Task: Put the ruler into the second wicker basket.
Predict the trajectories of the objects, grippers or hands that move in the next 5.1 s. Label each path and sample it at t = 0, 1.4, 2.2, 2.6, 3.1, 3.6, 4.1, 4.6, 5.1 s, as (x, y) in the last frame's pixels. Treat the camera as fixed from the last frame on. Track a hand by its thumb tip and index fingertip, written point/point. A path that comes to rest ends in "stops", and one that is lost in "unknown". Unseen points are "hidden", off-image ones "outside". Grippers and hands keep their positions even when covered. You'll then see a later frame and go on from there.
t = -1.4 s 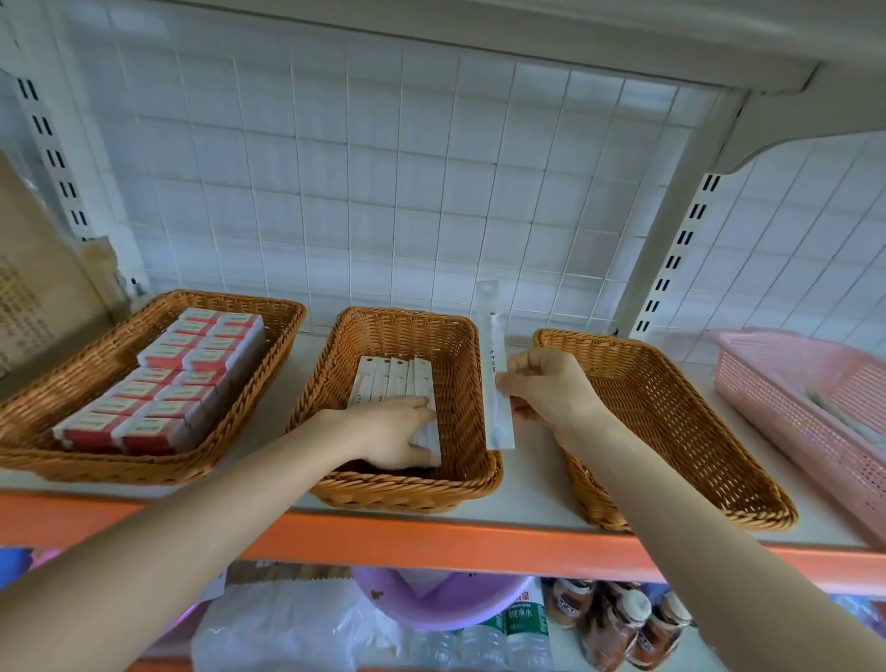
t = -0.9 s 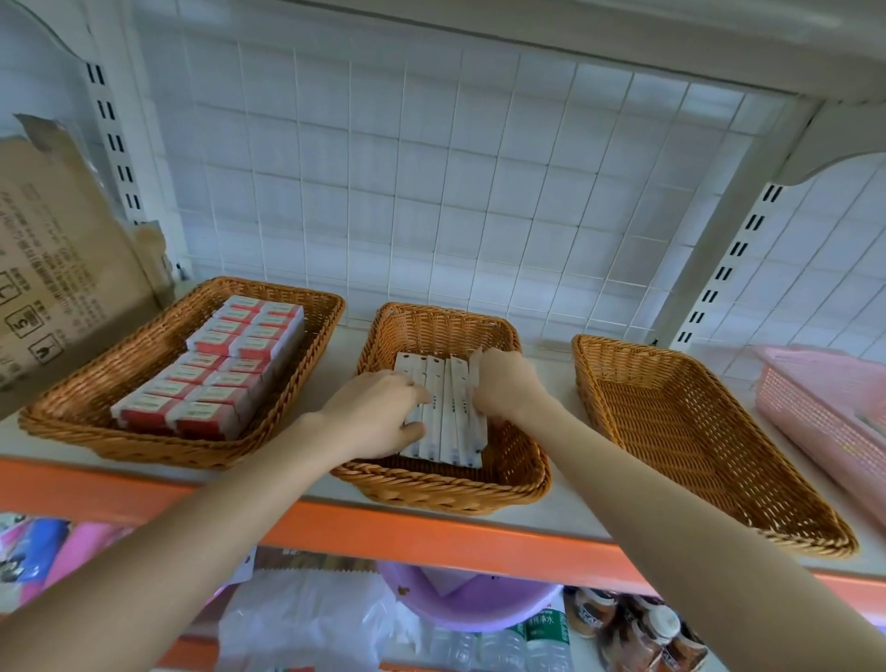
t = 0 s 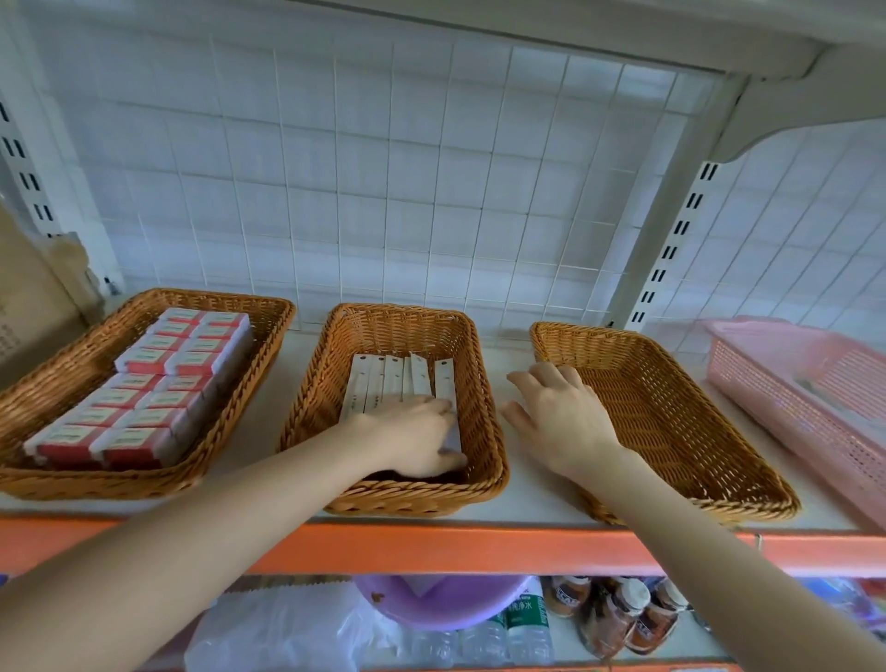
ruler in white sleeve: hidden hidden outside outside outside (860, 328) (583, 318) (398, 380) (364, 400)
ruler in white sleeve: hidden hidden hidden hidden (873, 414) (830, 316) (515, 310) (335, 362) (319, 366)
left hand: (470, 454)/(455, 414) outside/(872, 374) (868, 417)/(840, 397) outside/(880, 424) (856, 417)/(866, 416) (807, 330)/(819, 335) (497, 336)/(500, 350) (323, 372)/(319, 386) (302, 376)/(302, 391)
right hand: (500, 398)/(508, 372) outside outside outside outside (854, 346)/(872, 339) (579, 335)/(616, 337) (407, 382)/(415, 382) (383, 405)/(378, 385)

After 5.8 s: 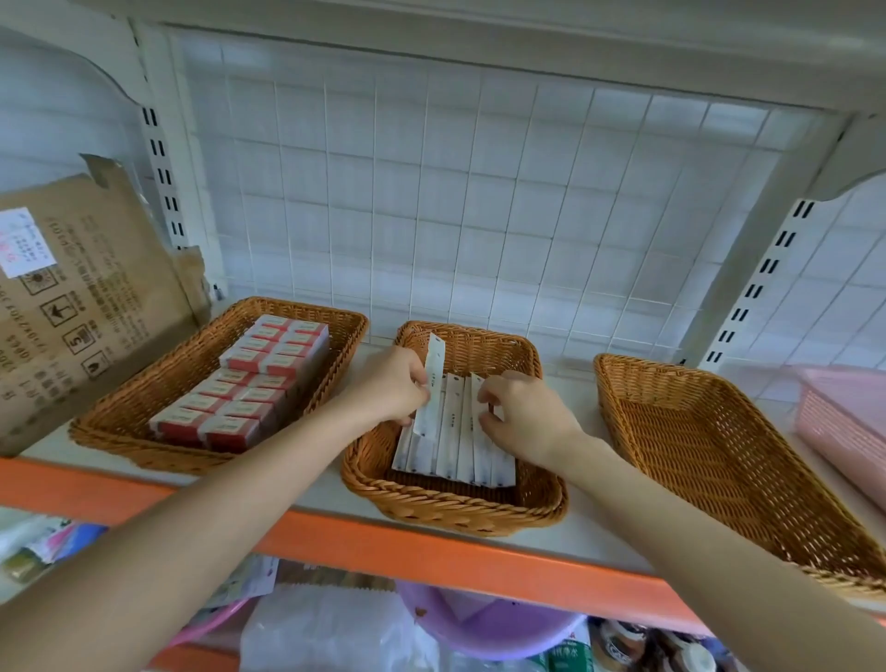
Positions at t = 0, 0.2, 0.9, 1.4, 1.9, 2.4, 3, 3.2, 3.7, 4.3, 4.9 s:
ruler in white sleeve: (431, 392) (442, 406) (448, 425) hidden hidden hidden hidden hidden hidden hidden hidden
left hand: (426, 386)/(428, 374) (431, 407)/(437, 395) (446, 476)/(429, 448) (469, 455)/(450, 427) (765, 425)/(740, 377) outside outside outside outside outside outside
right hand: (482, 406)/(477, 396) (488, 417)/(484, 408) (487, 425)/(483, 412) (508, 404)/(503, 377) (854, 432)/(851, 401) outside outside outside outside outside outside

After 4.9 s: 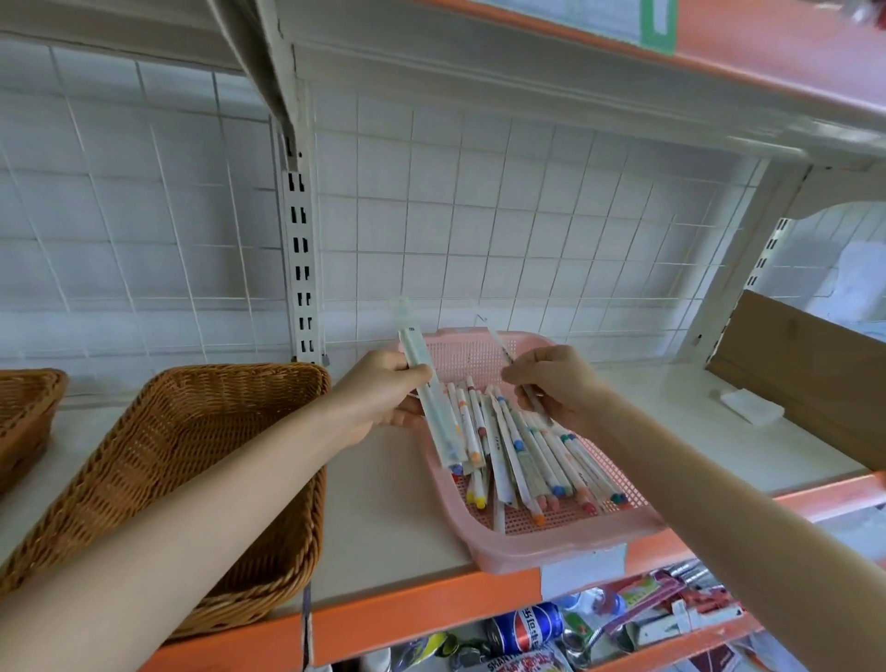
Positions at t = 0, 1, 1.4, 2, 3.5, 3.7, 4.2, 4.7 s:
ruler in white sleeve: (429, 388) outside outside outside outside hidden hidden hidden
ruler in white sleeve: (518, 374) outside outside outside hidden hidden hidden hidden
left hand: (428, 371)/(438, 375) outside outside outside outside outside (250, 471)/(273, 406) (488, 425)/(482, 378)
right hand: (504, 382)/(515, 386) outside outside outside outside outside (385, 447)/(412, 417) (554, 424)/(562, 399)

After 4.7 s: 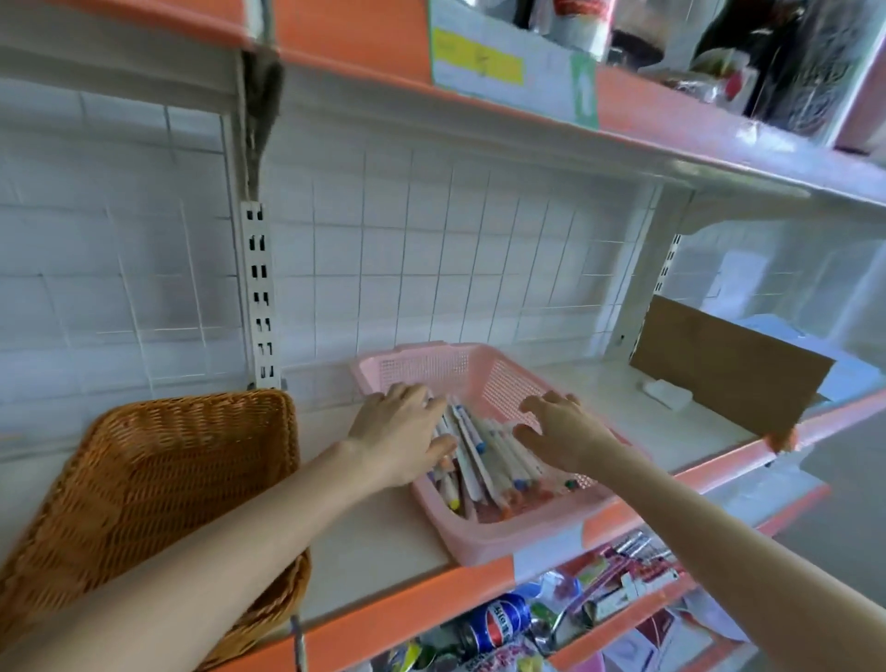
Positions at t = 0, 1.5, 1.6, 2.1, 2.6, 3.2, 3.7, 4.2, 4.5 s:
ruler in white sleeve: hidden (447, 373) (428, 380) (407, 394) (407, 393) (55, 462) outside outside outside
ruler in white sleeve: hidden hidden hidden (490, 445) (490, 375) (148, 416) outside outside outside
left hand: (458, 430)/(448, 388) (442, 372)/(449, 389) (422, 376)/(427, 390) (406, 398)/(403, 407) (405, 400)/(403, 411) (54, 460)/(32, 468) outside outside outside
right hand: (515, 424)/(518, 401) (477, 400)/(487, 414) (476, 413)/(490, 434) (495, 451)/(508, 457) (486, 400)/(474, 387) (149, 432)/(128, 443) outside outside outside

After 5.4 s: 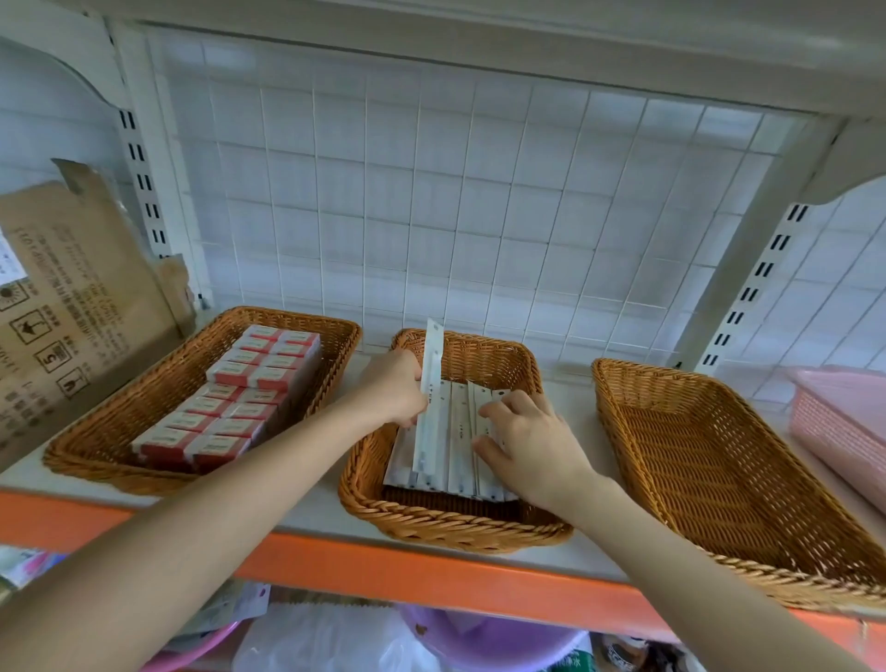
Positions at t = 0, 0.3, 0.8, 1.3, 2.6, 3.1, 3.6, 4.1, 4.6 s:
ruler in white sleeve: (428, 399) (423, 414) (422, 427) (426, 428) hidden hidden hidden hidden hidden
left hand: (417, 401)/(423, 393) (404, 404)/(414, 384) (409, 415)/(418, 409) (427, 485)/(415, 454) outside outside outside outside outside
right hand: (471, 430)/(477, 402) (470, 440)/(477, 411) (472, 443)/(477, 413) (471, 447)/(477, 417) outside outside outside outside outside

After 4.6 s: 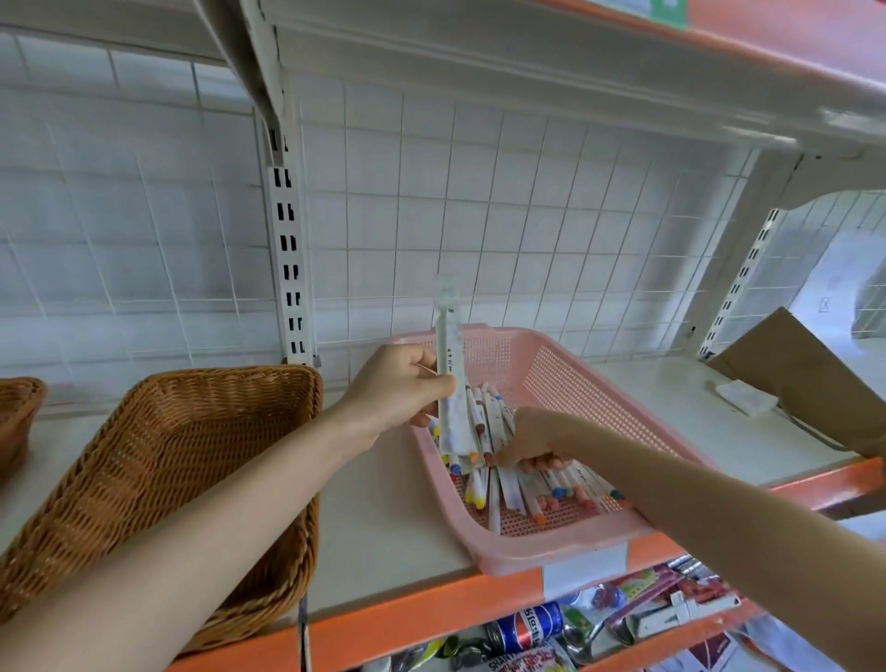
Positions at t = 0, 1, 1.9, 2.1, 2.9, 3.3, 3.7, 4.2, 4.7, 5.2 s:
ruler in white sleeve: (451, 366) (239, 382) outside outside outside outside hidden hidden hidden hidden
ruler in white sleeve: hidden (309, 345) outside outside outside hidden hidden hidden hidden hidden
left hand: (450, 381)/(456, 379) (250, 397)/(237, 399) outside outside outside outside outside outside (238, 454)/(259, 393) (515, 419)/(499, 383)
right hand: (504, 464)/(521, 458) (321, 364)/(322, 378) outside outside outside outside outside outside (337, 433)/(360, 393) (583, 432)/(581, 410)

